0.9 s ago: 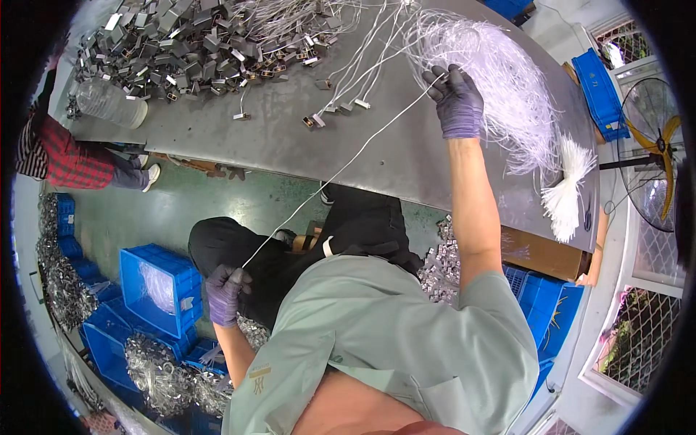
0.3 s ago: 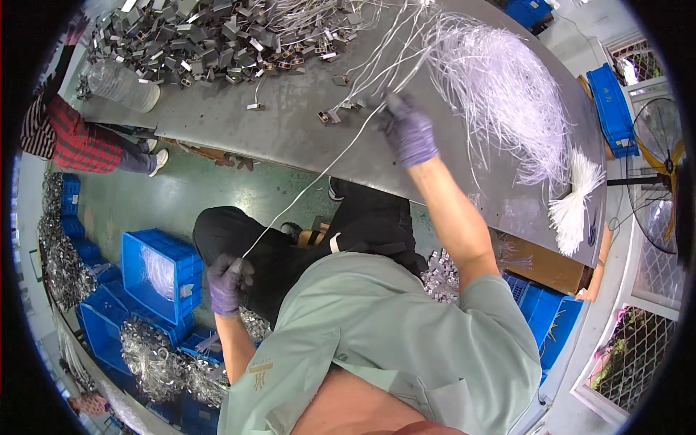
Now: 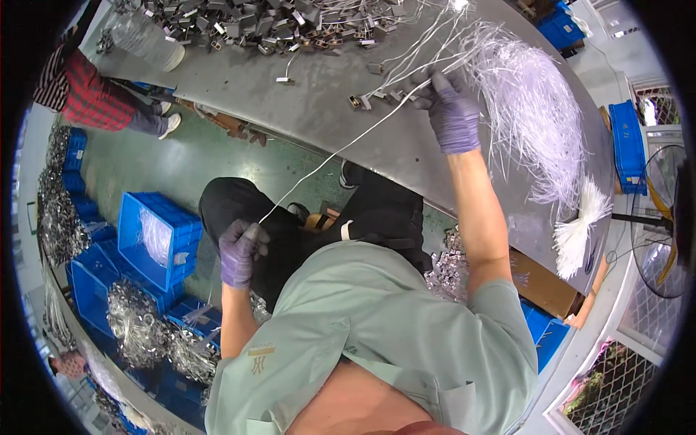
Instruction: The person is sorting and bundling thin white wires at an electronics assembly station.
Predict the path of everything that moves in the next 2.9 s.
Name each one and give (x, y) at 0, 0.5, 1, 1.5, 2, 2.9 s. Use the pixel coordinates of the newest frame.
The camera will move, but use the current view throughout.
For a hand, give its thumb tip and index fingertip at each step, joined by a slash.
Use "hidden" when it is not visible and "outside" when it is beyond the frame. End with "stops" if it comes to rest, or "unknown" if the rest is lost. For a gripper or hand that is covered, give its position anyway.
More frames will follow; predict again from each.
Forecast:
thin white wire with connector: (353, 141) (342, 122) (341, 99) (419, 62) (411, 54) (411, 54)
thin white wire with connector: (290, 61) (290, 61) (290, 61) (293, 60) (267, 91) (248, 148)
left hand: (256, 225)/(258, 238) (269, 209)/(275, 218) (275, 157)/(303, 154) (302, 88)/(291, 71) (259, 156)/(245, 130) (200, 273)/(204, 268)
right hand: (435, 75)/(426, 70) (350, 120)/(346, 120) (312, 142)/(316, 147) (420, 83)/(415, 84) (339, 136)/(329, 136) (338, 49)/(334, 46)

